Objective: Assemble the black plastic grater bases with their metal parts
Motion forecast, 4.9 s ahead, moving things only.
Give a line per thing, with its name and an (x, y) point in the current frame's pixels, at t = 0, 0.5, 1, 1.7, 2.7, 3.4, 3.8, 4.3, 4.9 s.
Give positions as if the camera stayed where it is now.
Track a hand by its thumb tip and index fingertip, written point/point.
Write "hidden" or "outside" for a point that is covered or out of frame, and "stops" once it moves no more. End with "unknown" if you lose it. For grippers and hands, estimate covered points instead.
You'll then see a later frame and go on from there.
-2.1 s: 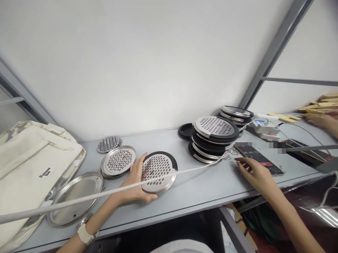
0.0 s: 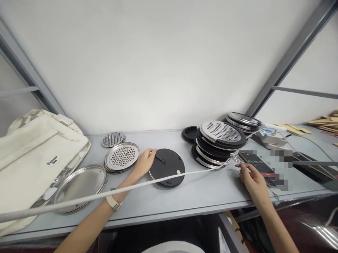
small metal clip with ring: hidden hidden (174, 155) (162, 154) (160, 155) (161, 156) (161, 156) stops
left hand: (156, 149)/(157, 156) (154, 155)/(152, 161) (152, 155)/(151, 160) (161, 157)/(164, 154) (157, 152)/(158, 152) (161, 155)/(160, 153) (160, 156)/(160, 155) (163, 159)/(163, 154) (159, 153)/(160, 152)

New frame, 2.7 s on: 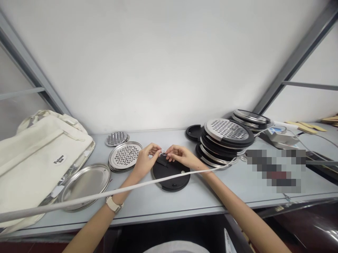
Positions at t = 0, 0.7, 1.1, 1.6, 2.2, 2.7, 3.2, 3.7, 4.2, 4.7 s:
round black grater base with perforated metal plate: (171, 173) (171, 173) (171, 173) (171, 173) (171, 173) (171, 173) (172, 171) (168, 170) (168, 171) (160, 174)
small metal clip with ring: (163, 154) (164, 155) (165, 155) (167, 152) (167, 153) (165, 154) (172, 145) (175, 150) (176, 152) (182, 156)
left hand: (161, 151)/(161, 150) (164, 154)/(163, 152) (164, 155)/(164, 153) (167, 157)/(167, 152) (162, 152)/(164, 151) (162, 150)/(161, 149) (188, 181)/(177, 161) (164, 180)/(168, 174) (186, 191)/(189, 171) (162, 194)/(173, 194)
right hand: (169, 155)/(166, 154) (169, 155)/(167, 155) (169, 156)/(167, 156) (171, 152)/(169, 153) (171, 153)/(170, 152) (170, 152)/(169, 154) (174, 146)/(175, 148) (177, 150)/(179, 148) (178, 153)/(182, 153) (184, 153)/(185, 156)

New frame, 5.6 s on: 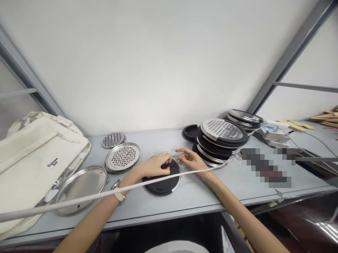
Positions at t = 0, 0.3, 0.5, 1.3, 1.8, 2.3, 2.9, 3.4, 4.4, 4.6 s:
small metal clip with ring: (178, 157) (178, 157) (175, 156) (176, 158) (176, 160) (176, 165) (176, 166) (173, 170) (178, 164) (178, 164)
left hand: (170, 170)/(170, 166) (173, 166)/(173, 161) (178, 160)/(177, 157) (176, 159)/(175, 160) (175, 161)/(174, 160) (173, 164)/(173, 163) (171, 167)/(176, 161) (170, 169)/(176, 162) (176, 162)/(176, 163) (177, 162)/(176, 162)
right hand: (178, 158)/(177, 151) (179, 158)/(178, 154) (179, 156)/(178, 155) (179, 158)/(181, 159) (181, 161)/(179, 164) (181, 166)/(179, 165) (181, 166)/(179, 165) (181, 170)/(179, 172) (180, 169)/(179, 164) (181, 166)/(180, 169)

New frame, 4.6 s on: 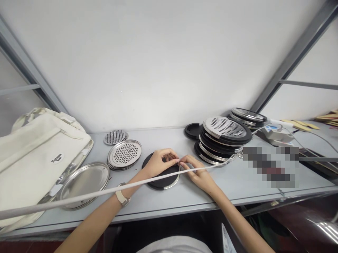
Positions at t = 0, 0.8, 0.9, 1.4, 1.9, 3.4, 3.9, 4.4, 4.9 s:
left hand: (179, 160)/(178, 160) (176, 166)/(173, 165) (176, 167)/(174, 164) (176, 167)/(182, 159) (176, 166)/(181, 157) (176, 167)/(182, 160) (175, 168)/(183, 159) (178, 167)/(183, 162) (177, 168)/(185, 159)

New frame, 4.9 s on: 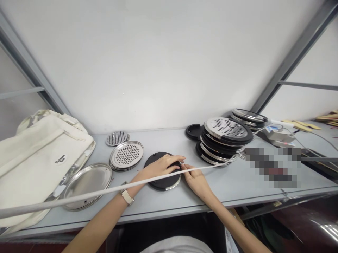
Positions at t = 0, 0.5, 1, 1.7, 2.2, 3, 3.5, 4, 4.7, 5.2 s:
left hand: (179, 168)/(187, 159) (180, 169)/(186, 153) (179, 168)/(185, 152) (180, 168)/(187, 154) (180, 168)/(189, 156) (180, 167)/(189, 158) (180, 167)/(187, 159) (179, 167)/(187, 158) stops

